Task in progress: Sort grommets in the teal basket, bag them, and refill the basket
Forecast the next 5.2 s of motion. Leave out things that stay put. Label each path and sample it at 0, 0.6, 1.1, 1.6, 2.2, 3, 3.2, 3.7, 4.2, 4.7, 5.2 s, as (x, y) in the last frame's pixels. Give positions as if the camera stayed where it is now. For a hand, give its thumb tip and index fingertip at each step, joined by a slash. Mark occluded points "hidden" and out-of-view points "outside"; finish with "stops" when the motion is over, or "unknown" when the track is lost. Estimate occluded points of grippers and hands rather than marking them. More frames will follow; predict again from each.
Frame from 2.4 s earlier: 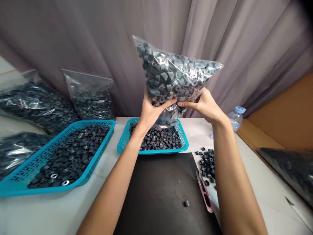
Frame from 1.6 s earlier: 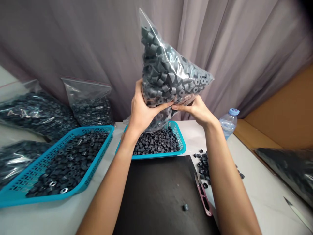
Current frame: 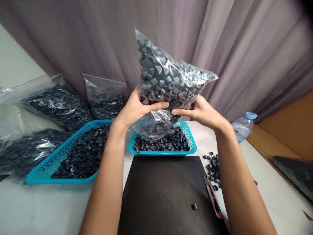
clear zip bag of gray grommets: (167, 84) (182, 91) (194, 87) (195, 76) (199, 62) (188, 72) (185, 64) (177, 75) (175, 77) (165, 81) (161, 77)
left hand: (170, 106)/(159, 87) (183, 109)/(176, 94) (194, 109)/(181, 86) (195, 106)/(182, 84) (199, 103)/(178, 71) (192, 102)/(172, 79) (188, 95)/(169, 73) (179, 92)/(170, 85) (177, 93)/(168, 84) (182, 100)/(171, 86) (173, 92)/(163, 82)
right hand: (173, 113)/(171, 101) (188, 118)/(185, 105) (198, 115)/(196, 107) (198, 107)/(198, 95) (199, 104)/(201, 85) (191, 103)/(194, 91) (189, 93)/(197, 81) (197, 97)/(193, 81) (193, 96)/(191, 81) (181, 96)/(182, 82) (182, 102)/(180, 87)

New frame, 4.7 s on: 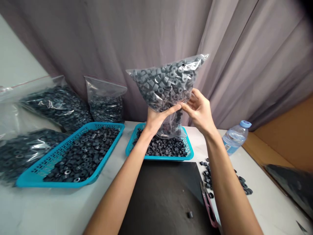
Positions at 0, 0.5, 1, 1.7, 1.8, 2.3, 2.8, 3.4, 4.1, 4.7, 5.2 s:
clear zip bag of gray grommets: (166, 89) (162, 85) (163, 80) (167, 76) (167, 74) (168, 85) (171, 66) (155, 83) (143, 83) (136, 82) (129, 86)
left hand: (181, 107)/(172, 93) (173, 99)/(164, 89) (178, 98)/(166, 85) (182, 100)/(171, 90) (182, 100)/(171, 87) (182, 103)/(174, 94) (185, 96)/(172, 73) (163, 110)/(154, 92) (153, 103)/(140, 83) (146, 94)/(137, 87) (140, 93)/(132, 88)
right hand: (180, 104)/(182, 90) (181, 109)/(180, 95) (182, 103)/(183, 100) (185, 99)/(187, 102) (184, 99)/(187, 103) (182, 104)/(184, 105) (185, 96)/(185, 100) (163, 108)/(163, 111) (157, 109)/(156, 106) (165, 114)/(165, 110) (170, 123)/(166, 119)

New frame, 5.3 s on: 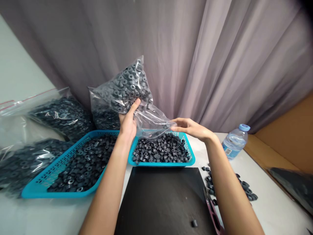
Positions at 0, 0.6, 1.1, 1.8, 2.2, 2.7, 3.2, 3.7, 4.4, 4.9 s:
clear zip bag of gray grommets: (130, 95) (128, 95) (124, 95) (122, 96) (121, 95) (118, 92) (119, 85) (129, 86) (124, 90) (124, 92)
left hand: (140, 101)/(133, 97) (137, 99)/(131, 99) (130, 98)/(127, 98) (128, 98)/(127, 98) (126, 97)/(127, 97) (125, 94)/(125, 94) (135, 92)/(126, 89) (147, 94)/(138, 90) (132, 92)/(128, 91) (133, 92)/(127, 93)
right hand: (171, 129)/(167, 125) (173, 120)/(173, 123) (174, 114)/(173, 117) (173, 114)/(173, 116) (174, 109)/(173, 112) (175, 106)/(173, 109) (177, 107)/(176, 110) (172, 127)/(174, 132) (147, 131)/(143, 130) (140, 138)/(138, 136)

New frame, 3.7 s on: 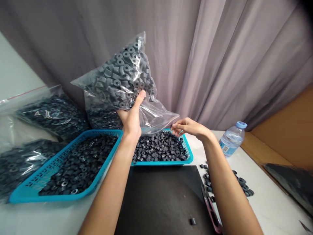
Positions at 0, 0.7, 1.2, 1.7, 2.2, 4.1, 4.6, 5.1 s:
clear zip bag of gray grommets: (125, 84) (119, 87) (118, 89) (118, 87) (116, 94) (137, 84) (134, 84) (125, 91)
left hand: (144, 92)/(134, 87) (128, 89)/(123, 89) (128, 90)/(123, 91) (128, 89)/(122, 89) (123, 92)/(119, 95) (155, 96)/(144, 89) (152, 95)/(142, 90) (133, 91)/(131, 93)
right hand: (169, 125)/(172, 131) (144, 131)/(140, 129) (137, 137)/(135, 136) (139, 132)/(142, 132) (151, 130)/(154, 131) (151, 122)/(149, 115) (151, 125)/(153, 132) (166, 124)/(174, 138)

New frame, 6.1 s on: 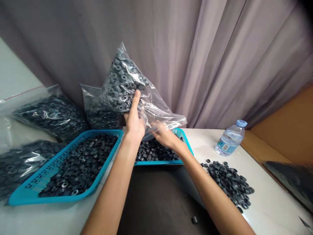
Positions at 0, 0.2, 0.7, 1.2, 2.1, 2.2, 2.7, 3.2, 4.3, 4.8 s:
clear zip bag of gray grommets: (130, 90) (129, 91) (128, 92) (129, 93) (124, 93) (124, 91) (127, 91) (128, 90) (131, 89) (120, 92)
left hand: (140, 93)/(136, 92) (138, 91)/(137, 92) (135, 90)/(137, 93) (135, 90)/(137, 93) (129, 90)/(133, 94) (130, 90)/(133, 94) (133, 89)/(137, 94) (134, 90)/(137, 93) (137, 89)/(141, 93) (122, 90)/(127, 90)
right hand: (150, 130)/(146, 129) (150, 132)/(146, 130) (145, 132)/(144, 132) (146, 135)/(143, 133) (148, 135)/(143, 127) (146, 135)/(141, 130) (144, 135)/(140, 130) (144, 135)/(141, 134) (146, 133)/(143, 132) (152, 125)/(150, 126)

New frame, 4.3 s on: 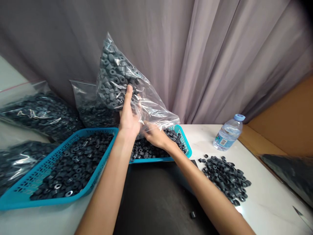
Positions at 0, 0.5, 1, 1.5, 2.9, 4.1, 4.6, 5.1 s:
clear zip bag of gray grommets: (123, 84) (111, 87) (108, 90) (113, 85) (111, 85) (100, 81) (95, 79) (100, 81)
left hand: (129, 84)/(134, 88) (112, 85)/(119, 86) (109, 85)/(116, 87) (118, 82)/(124, 84) (113, 80)/(124, 85) (105, 77)/(118, 82) unknown
right hand: (142, 130)/(139, 130) (148, 122)/(146, 123) (168, 137)/(171, 138) (149, 129)/(138, 127) (162, 133)/(160, 127) (148, 132)/(148, 129) (149, 131)/(151, 131) (145, 130)/(137, 131)

